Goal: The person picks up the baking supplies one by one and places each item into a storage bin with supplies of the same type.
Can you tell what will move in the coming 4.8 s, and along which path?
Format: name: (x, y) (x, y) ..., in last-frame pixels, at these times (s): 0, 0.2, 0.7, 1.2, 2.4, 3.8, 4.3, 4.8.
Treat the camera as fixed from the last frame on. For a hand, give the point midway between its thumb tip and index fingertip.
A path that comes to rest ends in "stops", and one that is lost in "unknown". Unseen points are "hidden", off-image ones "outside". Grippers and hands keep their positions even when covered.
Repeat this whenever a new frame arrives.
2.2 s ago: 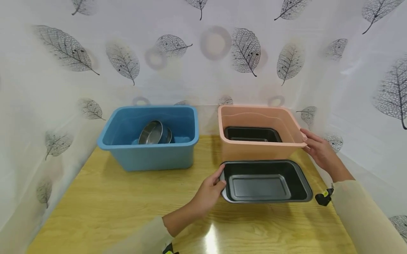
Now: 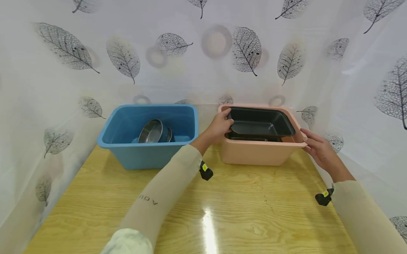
dark rectangular loaf pan: (259, 123) (256, 125) (255, 128) (254, 130) (254, 131) (254, 131) (254, 133) (254, 136)
left hand: (232, 113) (231, 114) (234, 115) (236, 117) (236, 119) (238, 118) (239, 118) (242, 113)

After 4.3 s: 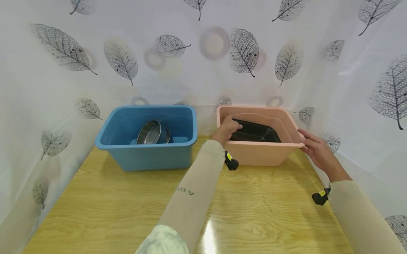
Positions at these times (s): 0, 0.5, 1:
left hand: (237, 119) (240, 114) (231, 109)

